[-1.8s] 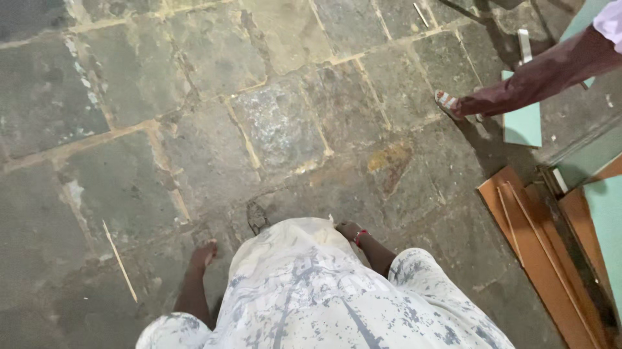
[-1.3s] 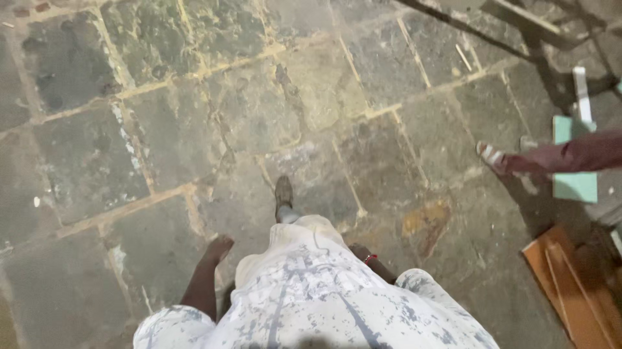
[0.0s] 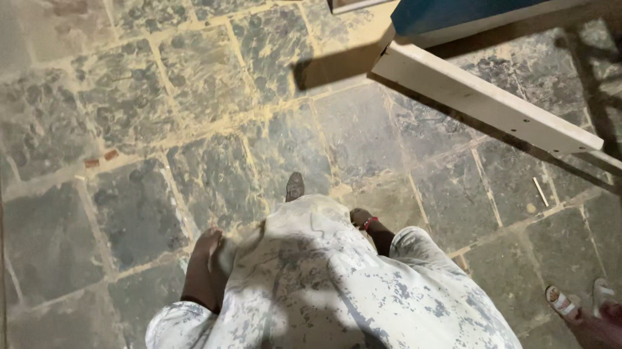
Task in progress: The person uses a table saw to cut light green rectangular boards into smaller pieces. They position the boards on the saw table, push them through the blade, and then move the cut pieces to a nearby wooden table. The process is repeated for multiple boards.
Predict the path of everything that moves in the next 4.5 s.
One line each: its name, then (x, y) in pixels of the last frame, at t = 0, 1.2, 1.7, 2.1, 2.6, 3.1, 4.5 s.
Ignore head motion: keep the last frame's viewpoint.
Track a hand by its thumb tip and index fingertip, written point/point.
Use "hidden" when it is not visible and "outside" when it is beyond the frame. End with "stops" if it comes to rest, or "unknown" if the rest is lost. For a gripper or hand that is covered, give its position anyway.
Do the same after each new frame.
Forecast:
left hand: (225, 222)/(227, 222) outside outside outside outside outside outside
right hand: (342, 208)/(341, 211) outside outside outside outside outside outside

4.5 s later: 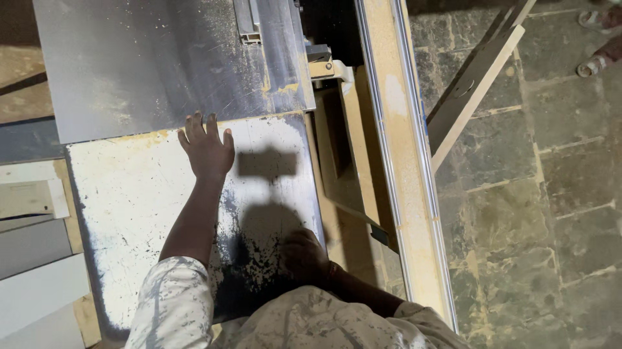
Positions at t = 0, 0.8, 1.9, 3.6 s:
right hand: (285, 263)/(285, 256) (279, 33)/(269, 29) (247, 102)/(249, 93) unknown

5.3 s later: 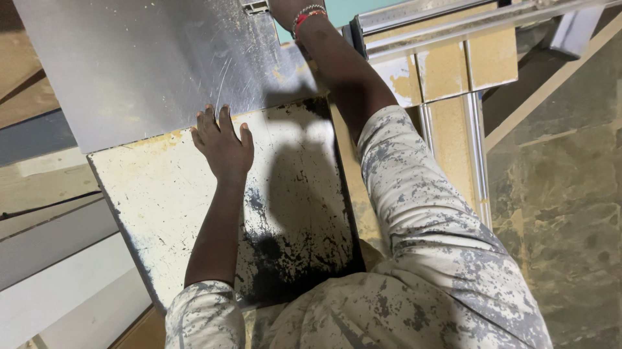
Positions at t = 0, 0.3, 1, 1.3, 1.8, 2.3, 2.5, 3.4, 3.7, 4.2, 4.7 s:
narrow light green board: hidden (293, 39) (305, 49) (311, 81) (324, 172) (327, 216) (323, 225) (296, 235) (299, 231) (297, 224) (299, 230)
left hand: (244, 124)/(224, 106) (244, 127)/(225, 107) (245, 126)/(224, 108) (245, 124)/(225, 106) (247, 121)/(225, 105) (265, 149)/(248, 128) (306, 211)/(289, 182) (330, 241)/(335, 215) (333, 238)/(341, 214) (333, 232)/(337, 210) (338, 241)/(339, 208)

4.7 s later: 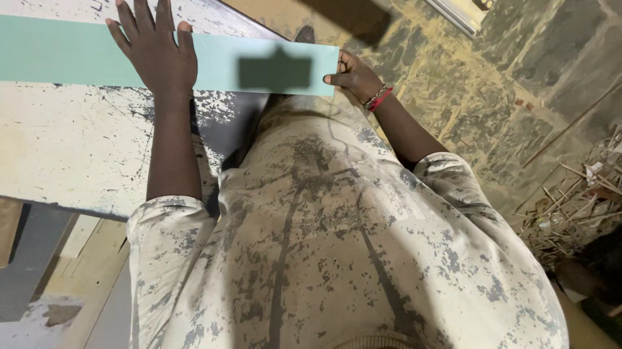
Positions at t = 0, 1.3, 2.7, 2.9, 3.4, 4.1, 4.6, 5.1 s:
narrow light green board: (155, 58) (89, 51) (149, 37) (141, 41) (146, 47) (143, 54) (144, 54) (148, 58)
left hand: (186, 21)/outside (212, 36)/(251, 12) (97, 107)/(114, 75) (112, 93)/(122, 63) (216, 78)/(192, 21) (252, 78)/outside (245, 81)/(212, 3) (244, 92)/(220, 19)
right hand: (326, 78)/(321, 59) outside outside outside outside (323, 41)/(338, 4) (335, 42)/(342, 9) (334, 0)/(357, 24)

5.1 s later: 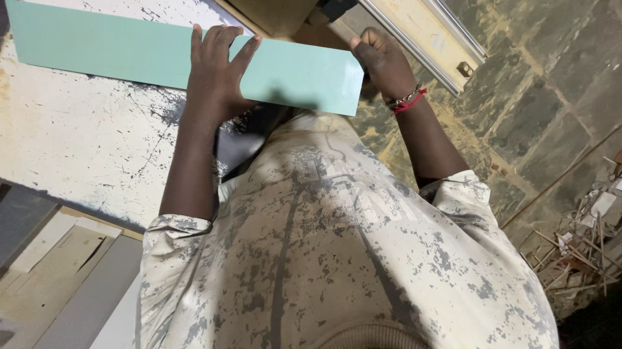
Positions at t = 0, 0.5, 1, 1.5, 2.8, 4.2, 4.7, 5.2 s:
narrow light green board: (189, 59) (186, 61) (187, 62) (185, 61) (43, 37) (128, 99) (330, 85) (541, 62)
left hand: (264, 103)/(257, 38) (254, 105)/(259, 43) (246, 99)/(260, 47) (252, 101)/(262, 45) (205, 108)/(162, 81) (181, 110)/(113, 104) (330, 117)/(343, 76) (506, 122)/(535, 92)
right hand: (352, 40)/(368, 62) (345, 50)/(358, 63) (338, 93)/(353, 64) (346, 57)/(354, 63) (218, 71)/(214, 65) (305, 93)/(299, 73) (373, 83)/(349, 79) (583, 83)/(567, 63)

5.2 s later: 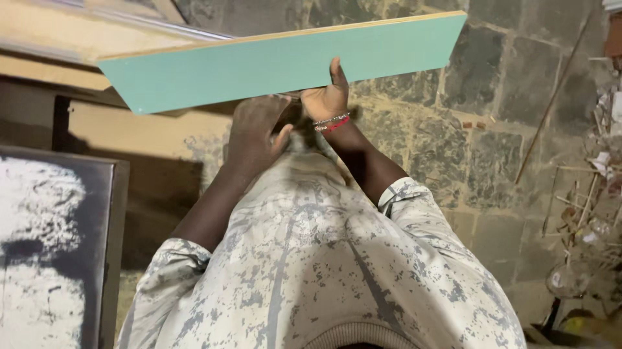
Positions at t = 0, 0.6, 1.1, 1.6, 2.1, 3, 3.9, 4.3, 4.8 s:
narrow light green board: (287, 64) outside outside outside outside outside outside outside outside
left hand: (291, 132)/(285, 96) (344, 66)/(344, 48) (372, 43)/(368, 25) outside outside outside outside outside outside
right hand: (340, 61)/(316, 51) outside outside outside outside outside outside outside outside

